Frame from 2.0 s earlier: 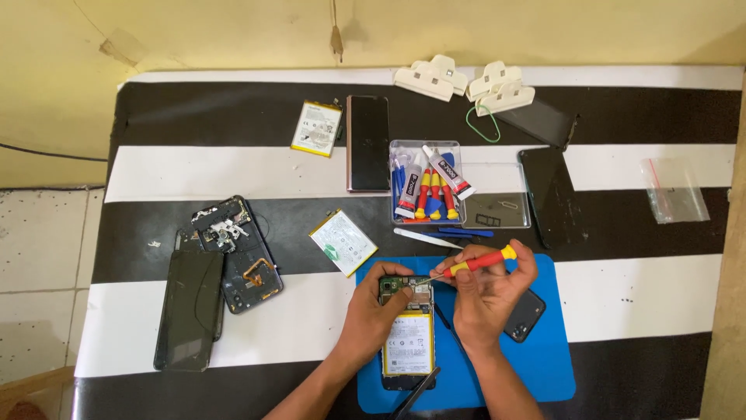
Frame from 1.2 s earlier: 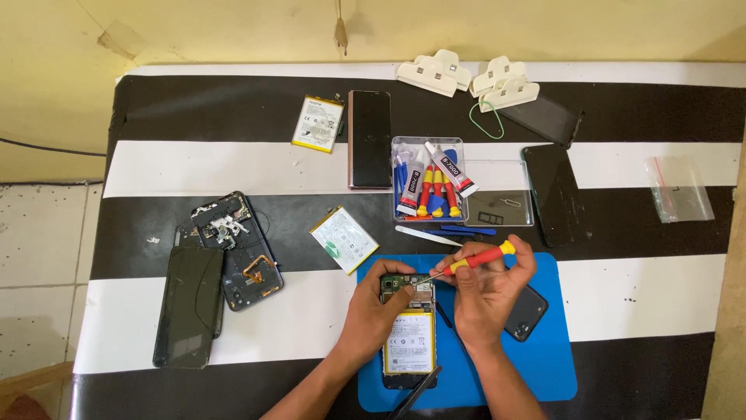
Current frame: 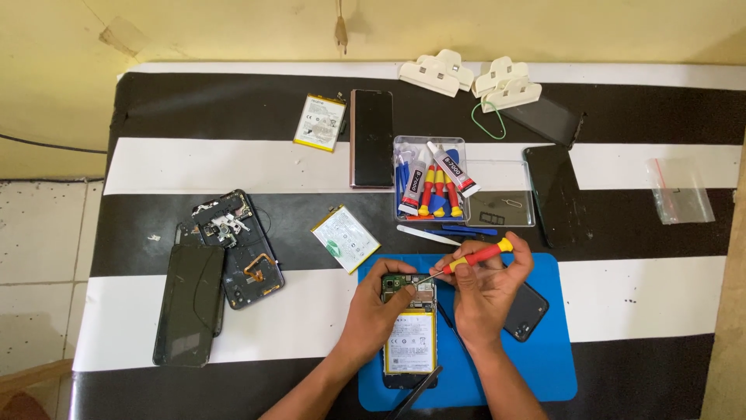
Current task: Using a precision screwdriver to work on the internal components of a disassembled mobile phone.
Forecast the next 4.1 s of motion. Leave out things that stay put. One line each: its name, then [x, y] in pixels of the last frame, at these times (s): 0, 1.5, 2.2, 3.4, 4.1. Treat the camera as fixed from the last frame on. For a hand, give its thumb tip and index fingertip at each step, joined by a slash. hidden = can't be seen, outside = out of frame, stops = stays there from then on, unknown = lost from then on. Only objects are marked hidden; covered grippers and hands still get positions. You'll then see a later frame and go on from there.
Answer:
right hand: [460, 264]/[502, 235] [461, 265]/[508, 238] [461, 264]/[505, 236] [458, 267]/[502, 239] [457, 279]/[492, 241]

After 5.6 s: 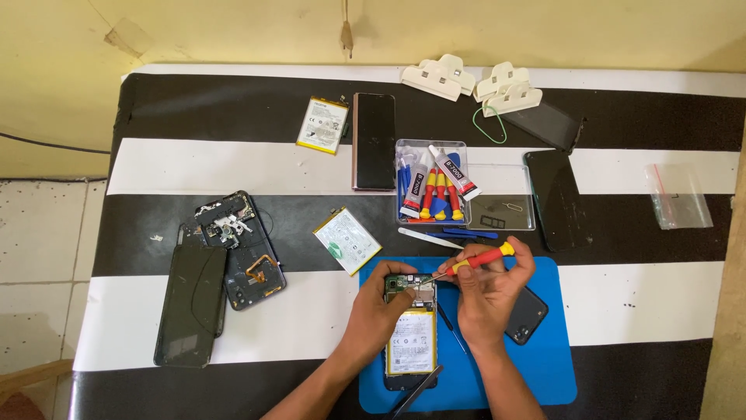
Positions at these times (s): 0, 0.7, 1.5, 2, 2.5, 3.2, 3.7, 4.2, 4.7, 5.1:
right hand: [463, 267]/[504, 240] [461, 268]/[502, 239] [460, 262]/[500, 236] [450, 265]/[490, 236] stops

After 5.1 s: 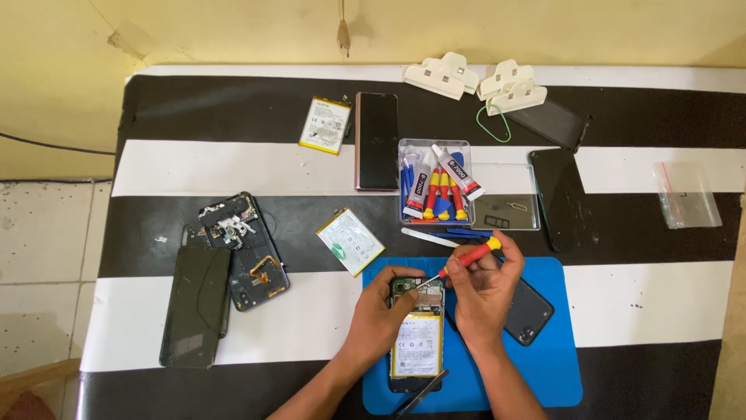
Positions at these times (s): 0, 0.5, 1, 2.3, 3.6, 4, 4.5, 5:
red and yellow precision screwdriver: [469, 258] [475, 258] [484, 264] [471, 273] [437, 301] [444, 297] [445, 292] [449, 292]
right hand: [451, 264]/[492, 235] [458, 264]/[501, 235] [467, 268]/[512, 242] [449, 282]/[497, 256] [430, 309]/[451, 290] [429, 303]/[457, 288] [422, 300]/[434, 290] [439, 297]/[441, 275]

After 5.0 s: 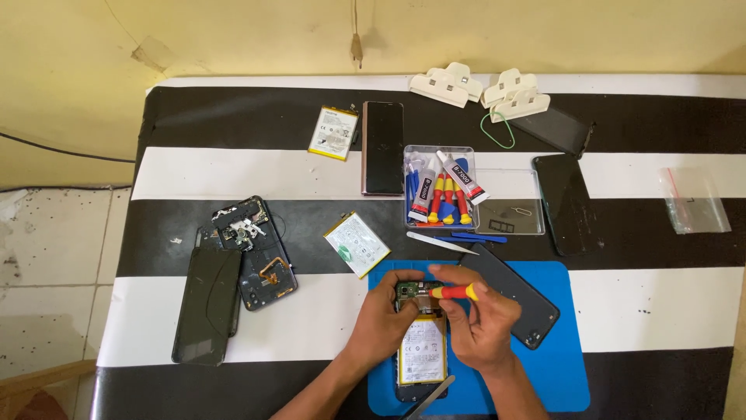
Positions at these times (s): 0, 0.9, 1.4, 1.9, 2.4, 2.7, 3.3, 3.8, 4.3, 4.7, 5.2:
right hand: [444, 297]/[445, 276] [423, 303]/[444, 293] [440, 299]/[436, 275] [428, 297]/[441, 286] [445, 292]/[442, 272] [441, 296]/[440, 268] [440, 300]/[467, 282] [439, 292]/[437, 288] [436, 289]/[447, 273] [436, 287]/[466, 277] [437, 295]/[435, 287]

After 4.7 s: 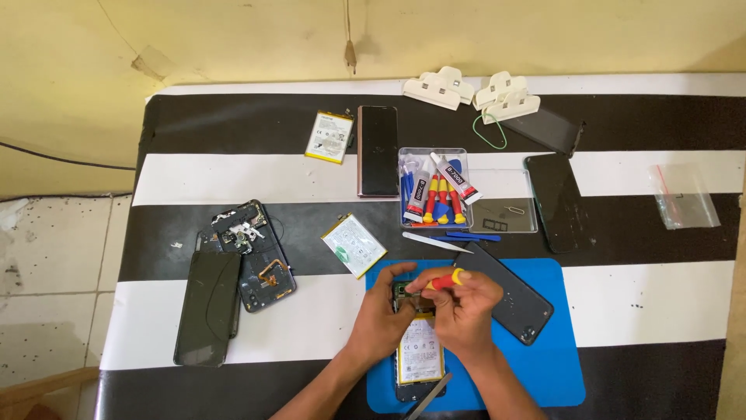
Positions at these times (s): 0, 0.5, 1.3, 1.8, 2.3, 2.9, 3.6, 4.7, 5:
red and yellow precision screwdriver: [442, 282] [449, 288] [548, 284] [550, 284] [519, 264] [466, 250] stops
left hand: [411, 301]/[414, 268] [414, 302]/[413, 267] [418, 299]/[414, 269] [417, 299]/[414, 270] [420, 302]/[420, 278] stops
right hand: [431, 285]/[459, 274] [432, 293]/[430, 285] [518, 290]/[569, 272] [522, 290]/[575, 274] [490, 274]/[550, 242] [442, 264]/[488, 223] stops

